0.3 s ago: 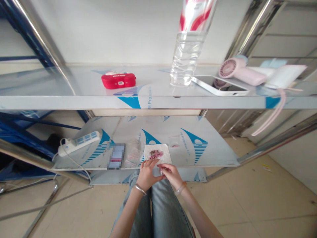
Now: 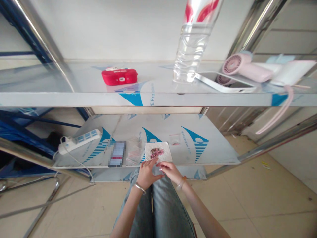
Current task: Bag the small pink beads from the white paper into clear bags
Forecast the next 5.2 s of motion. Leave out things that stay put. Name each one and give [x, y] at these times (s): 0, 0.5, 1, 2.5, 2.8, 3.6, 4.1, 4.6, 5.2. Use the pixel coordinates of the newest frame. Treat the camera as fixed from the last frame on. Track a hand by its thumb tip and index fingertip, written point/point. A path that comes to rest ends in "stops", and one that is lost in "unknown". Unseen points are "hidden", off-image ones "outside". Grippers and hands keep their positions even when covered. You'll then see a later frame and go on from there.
small clear zip bag: [158, 167] [144, 164] [142, 163] [142, 159] [145, 158] [149, 157] [148, 160] [150, 161] [150, 157]
left hand: [162, 176]/[159, 159] [149, 166]/[146, 157] [147, 162]/[144, 157] [145, 162]/[142, 154] [149, 161]/[147, 152] [154, 160]/[152, 152] [150, 162]/[149, 153] [153, 166]/[151, 156] [153, 162]/[152, 153]
right hand: [161, 168]/[156, 167] [165, 156]/[164, 154] [163, 154]/[163, 154] [161, 155]/[161, 154] [160, 155]/[161, 154] [154, 148]/[153, 147] [159, 158]/[160, 157] [159, 158]/[159, 158] [157, 148]/[157, 148]

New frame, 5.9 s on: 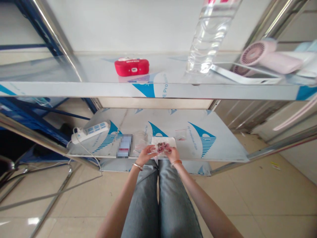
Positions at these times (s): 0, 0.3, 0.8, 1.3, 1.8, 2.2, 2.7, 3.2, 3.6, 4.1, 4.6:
right hand: [166, 151]/[165, 150] [164, 150]/[163, 149] [167, 150]/[166, 149] [168, 144]/[168, 145] [163, 136]/[163, 137] [162, 140]/[161, 141] [166, 151]/[166, 149] [168, 148]/[168, 147] [165, 141]/[165, 143] [157, 140]/[158, 141] [160, 151]/[163, 151]

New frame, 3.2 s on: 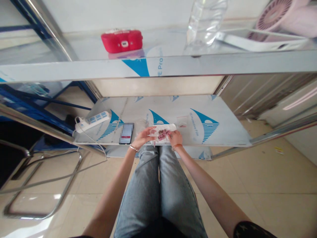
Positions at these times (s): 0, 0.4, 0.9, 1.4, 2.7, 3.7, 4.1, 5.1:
small clear zip bag: [153, 134] [153, 136] [154, 135] [153, 137] [153, 137] [154, 139] [155, 140] [159, 136]
left hand: [156, 139]/[157, 128] [156, 137]/[157, 128] [156, 139]/[157, 129] [155, 140]/[155, 130] [153, 137]/[155, 133] [152, 132]/[160, 131] [159, 140]/[160, 137] [154, 128]/[153, 130]
right hand: [169, 135]/[169, 134] [166, 128]/[166, 129] [157, 127]/[158, 128] [161, 138]/[164, 138] [154, 129]/[155, 130] [160, 131]/[160, 132] [161, 133]/[161, 134] [167, 129]/[167, 131]

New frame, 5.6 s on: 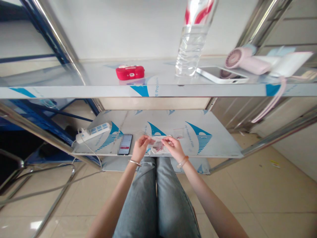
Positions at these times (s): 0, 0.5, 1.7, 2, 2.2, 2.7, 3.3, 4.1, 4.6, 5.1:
small clear zip bag: [157, 145] [159, 146] [157, 150] [158, 153] [159, 157] [162, 164] [172, 164] [178, 147] [179, 135] [179, 135]
left hand: [152, 137]/[151, 140] [156, 140]/[155, 142] [158, 146]/[158, 148] [159, 149]/[160, 152] [160, 154]/[162, 157] [163, 161]/[164, 163] [172, 159]/[172, 162] [178, 150]/[177, 145] [168, 146]/[169, 142] [150, 151]/[152, 146]
right hand: [161, 141]/[162, 142] [163, 141]/[164, 143] [158, 147]/[158, 149] [159, 151]/[159, 153] [160, 155]/[160, 157] [162, 162]/[165, 167] [175, 161]/[177, 166] [180, 146]/[180, 149] [180, 136]/[182, 129] [163, 154]/[162, 150]

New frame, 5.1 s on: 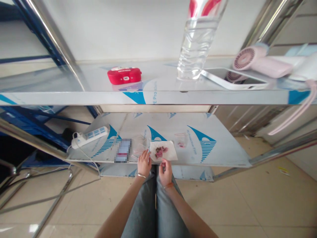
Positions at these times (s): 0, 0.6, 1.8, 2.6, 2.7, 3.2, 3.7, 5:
small clear zip bag: hidden [138, 155] [155, 164] [157, 167] [157, 167] [155, 168] [154, 168] [156, 169]
left hand: [149, 158]/[152, 153] [140, 166]/[142, 159] [152, 173]/[155, 166] [154, 173]/[156, 173] [154, 173]/[156, 174] [150, 171]/[152, 173] [152, 172]/[154, 173] [156, 175]/[157, 167]
right hand: [163, 162]/[162, 158] [161, 166]/[159, 164] unknown

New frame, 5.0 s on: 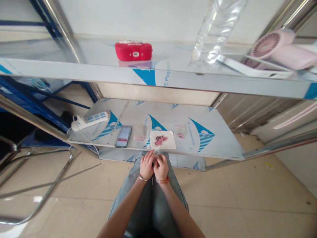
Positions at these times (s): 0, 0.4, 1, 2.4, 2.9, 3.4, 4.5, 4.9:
small clear zip bag: [155, 156] [157, 156] [148, 153] [151, 141] [153, 141] [151, 140] [152, 138] [154, 138]
left hand: [154, 161]/[156, 154] [155, 162]/[158, 156] [153, 155]/[147, 148] [155, 143]/[155, 137] [157, 143]/[156, 135] [153, 139]/[154, 135] [155, 138]/[156, 133] [157, 138]/[158, 133]
right hand: [158, 161]/[154, 159] [156, 162]/[155, 159] [163, 147]/[162, 147] [170, 125]/[171, 125] [158, 133]/[158, 134] [168, 141]/[168, 141] [171, 121]/[171, 122] [165, 128]/[164, 128]

